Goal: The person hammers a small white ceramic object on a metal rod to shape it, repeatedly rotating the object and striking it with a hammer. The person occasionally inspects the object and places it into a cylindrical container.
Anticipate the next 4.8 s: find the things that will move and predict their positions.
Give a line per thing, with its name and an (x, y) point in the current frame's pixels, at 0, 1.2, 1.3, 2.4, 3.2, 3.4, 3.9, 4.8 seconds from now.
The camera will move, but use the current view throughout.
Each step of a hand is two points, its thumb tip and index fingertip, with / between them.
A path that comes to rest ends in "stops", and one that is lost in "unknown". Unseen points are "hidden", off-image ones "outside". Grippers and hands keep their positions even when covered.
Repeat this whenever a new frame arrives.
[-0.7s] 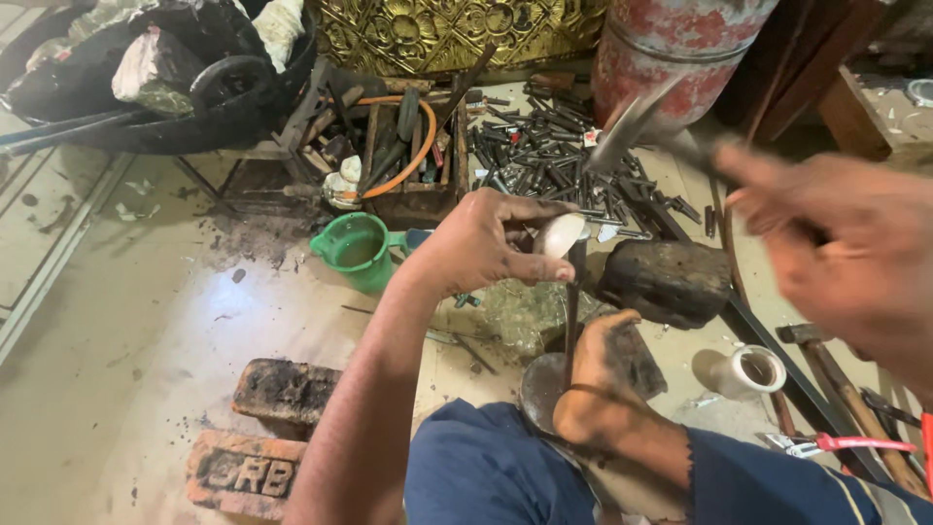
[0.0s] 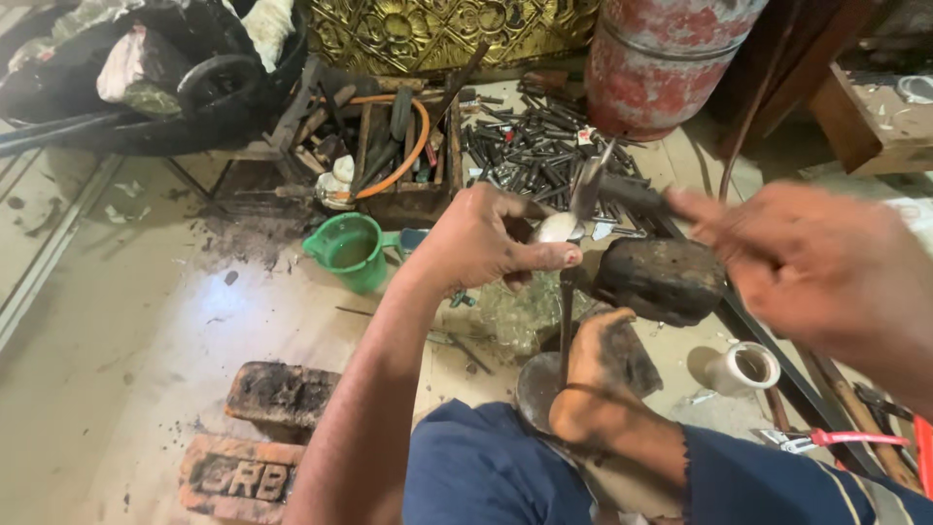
hammer with dark handle: (649, 200) (641, 215) (642, 206) (701, 153) (676, 195) (689, 153) (687, 158) (642, 216)
left hand: (578, 255)/(553, 237) (569, 263)/(555, 228) (574, 258)/(557, 231) (573, 267)/(551, 229) (569, 276)/(568, 218) (575, 270)/(568, 219) (583, 257)/(556, 227) (565, 267)/(557, 221)
right hand: (720, 241)/(680, 204) (701, 255)/(680, 247) (717, 233)/(672, 202) (737, 223)/(710, 170) (729, 235)/(704, 168) (724, 241)/(693, 185) (723, 228)/(705, 164) (701, 263)/(657, 224)

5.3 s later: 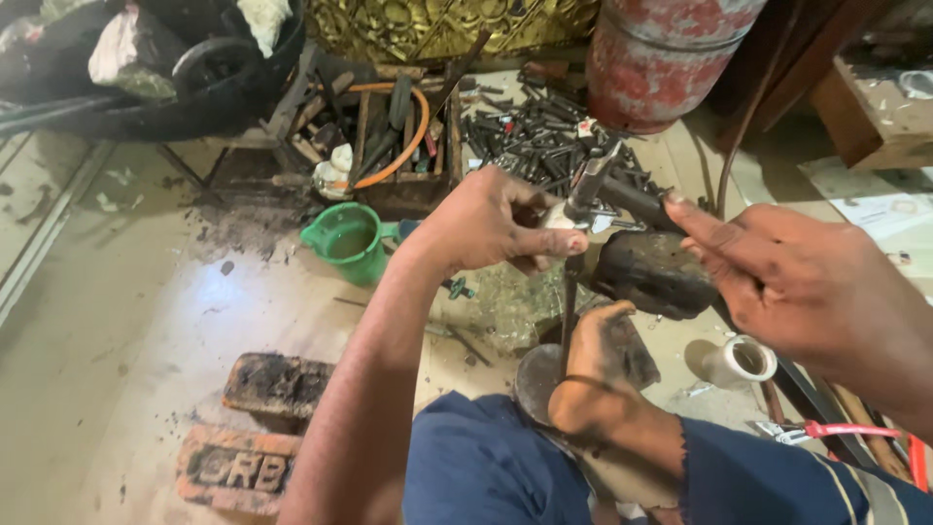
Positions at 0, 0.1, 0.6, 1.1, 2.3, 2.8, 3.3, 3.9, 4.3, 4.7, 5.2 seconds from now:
small white bowl-shaped object: (558, 219) (556, 222) (554, 228) (559, 219) (676, 508) outside outside outside outside outside outside
hammer with dark handle: (646, 206) (647, 200) (641, 202) (650, 190) outside stops
left hand: (574, 253)/(562, 221) (563, 262)/(552, 207) (568, 257)/(560, 218) (578, 243)/(562, 219) outside/(660, 479) (708, 520)/(711, 509) (680, 502)/(688, 494) (681, 518)/(683, 524) (689, 522)/outside (682, 512)/outside (670, 491)/(684, 506)
right hand: (701, 271)/(670, 203) (716, 265)/(688, 210) (719, 235)/(683, 178) (731, 242)/(695, 214) outside outside outside outside outside outside outside

